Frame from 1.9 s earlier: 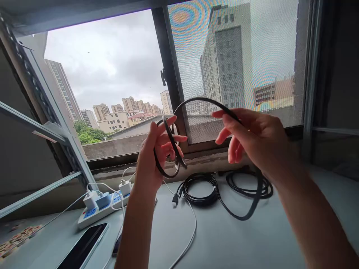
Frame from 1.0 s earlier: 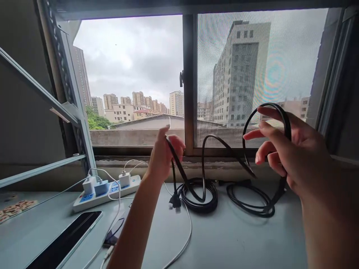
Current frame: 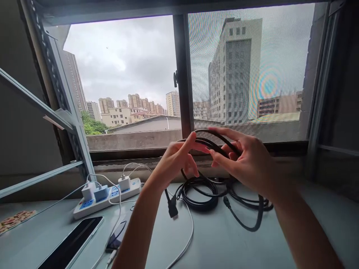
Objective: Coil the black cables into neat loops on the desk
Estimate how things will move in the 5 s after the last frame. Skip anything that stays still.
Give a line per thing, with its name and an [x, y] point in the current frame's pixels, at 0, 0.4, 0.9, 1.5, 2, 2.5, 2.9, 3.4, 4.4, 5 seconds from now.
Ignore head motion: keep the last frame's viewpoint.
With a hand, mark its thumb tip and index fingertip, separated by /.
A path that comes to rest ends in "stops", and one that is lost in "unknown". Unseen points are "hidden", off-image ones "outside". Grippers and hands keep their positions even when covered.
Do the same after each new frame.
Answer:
black HDMI cable: [216, 164] [211, 161] [214, 144] [229, 153] [233, 144] [220, 158] [205, 183] [212, 216] [212, 215] [205, 213]
left hand: [199, 134]/[212, 152] [198, 140]/[191, 131] [186, 129]/[179, 158] [212, 150]/[219, 166] [232, 172]/[241, 214] [222, 177]/[234, 188] [194, 186]/[194, 187] [209, 206]/[214, 208] [197, 210]/[196, 204] [193, 201]/[192, 203]
right hand: [210, 152]/[205, 132] [223, 136]/[222, 119] [228, 133]/[233, 114] [229, 133]/[224, 119] unknown

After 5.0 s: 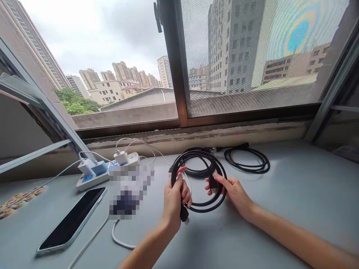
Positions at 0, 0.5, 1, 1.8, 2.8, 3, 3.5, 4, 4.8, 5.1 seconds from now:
black HDMI cable: [199, 182] [198, 179] [198, 180] [203, 187] [199, 187] [201, 189] [204, 196] [205, 203] [208, 190] [208, 185]
left hand: [185, 172]/[185, 173] [186, 167]/[188, 166] [185, 169]/[187, 169] [186, 171]/[186, 175] [184, 164]/[190, 179] [184, 166]/[187, 183] [185, 166]/[188, 186] [188, 171]/[194, 186] [195, 179]/[192, 183] [196, 181]/[191, 188]
right hand: [214, 172]/[205, 184] [215, 171]/[204, 178] [214, 171]/[205, 178] [214, 178]/[211, 188] [213, 171]/[215, 178] [214, 170]/[216, 178] [210, 179]/[205, 179] [213, 180]/[208, 169] [215, 171]/[217, 174] [217, 168]/[219, 173]

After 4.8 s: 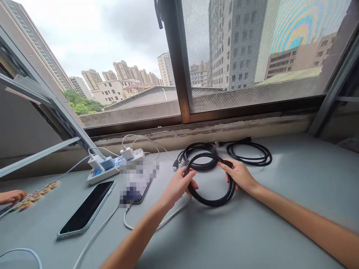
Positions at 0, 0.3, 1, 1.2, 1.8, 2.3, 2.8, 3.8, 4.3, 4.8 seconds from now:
black HDMI cable: [210, 180] [210, 176] [207, 167] [207, 164] [198, 153] stops
black HDMI cable: [249, 153] [249, 153] [249, 153] [249, 153] [249, 153] [249, 153] [249, 153] [249, 153] [252, 161] [260, 155]
left hand: [197, 170]/[195, 174] [199, 172]/[194, 179] [199, 173]/[193, 170] [198, 173]/[194, 169] [193, 165]/[188, 162] [191, 166]/[184, 163] [186, 170]/[176, 163] [214, 200]/[219, 199] [199, 182]/[203, 184] [195, 179]/[198, 180]
right hand: [217, 163]/[219, 166] [219, 160]/[221, 165] [219, 162]/[219, 159] [221, 158]/[219, 154] [222, 159]/[219, 152] [221, 163]/[218, 151] [219, 165]/[215, 151] [234, 163]/[231, 161] [232, 165]/[230, 162] [242, 147]/[240, 143]

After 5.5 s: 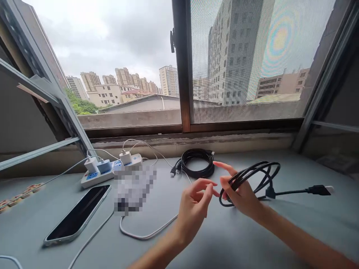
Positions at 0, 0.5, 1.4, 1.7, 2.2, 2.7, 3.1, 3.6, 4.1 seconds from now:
black HDMI cable: [251, 184] [249, 167] [260, 147] [254, 149] hidden hidden hidden hidden hidden
left hand: [213, 184]/[218, 189] [212, 181]/[210, 183] [188, 174]/[192, 178] [196, 195]/[195, 187] [184, 180]/[178, 170] [186, 178]/[177, 164] [193, 177]/[193, 166] [210, 184]/[205, 172] [207, 181]/[203, 184]
right hand: [219, 179]/[212, 165] [210, 200]/[210, 215] [223, 184]/[207, 188] [220, 181]/[210, 207] [226, 171]/[214, 173] [236, 162]/[224, 154] [228, 171]/[216, 157] [221, 182]/[203, 180] [217, 185]/[209, 181]

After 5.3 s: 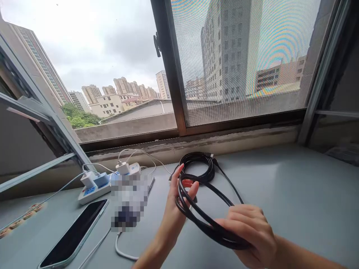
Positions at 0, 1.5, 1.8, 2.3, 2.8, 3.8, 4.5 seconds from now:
black HDMI cable: [212, 211] [218, 219] [217, 220] [232, 235] [228, 227] [224, 188] [191, 178]
left hand: [196, 181]/[183, 166] [188, 179]/[176, 206] [188, 182]/[179, 206] [200, 192]/[185, 221] [202, 187]/[189, 216] [202, 187]/[212, 208] [168, 174]/[173, 202]
right hand: [234, 238]/[213, 229] [247, 193]/[243, 191] [251, 174]/[247, 180] [214, 195]/[205, 192] [234, 167]/[210, 173] [238, 176]/[232, 177] [179, 157]/[176, 146]

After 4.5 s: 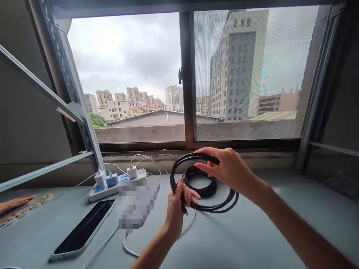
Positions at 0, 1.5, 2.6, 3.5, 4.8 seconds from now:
black HDMI cable: [204, 182] [217, 168] [200, 185] [202, 182] [207, 204]
left hand: [184, 177]/[187, 202] [176, 170]/[187, 165] [183, 175]/[177, 195] [186, 176]/[182, 195] [189, 178]/[188, 196]
right hand: [196, 164]/[195, 155] [217, 138]/[212, 135] [200, 160]/[196, 140] [196, 162]/[199, 153] [208, 172]/[202, 175]

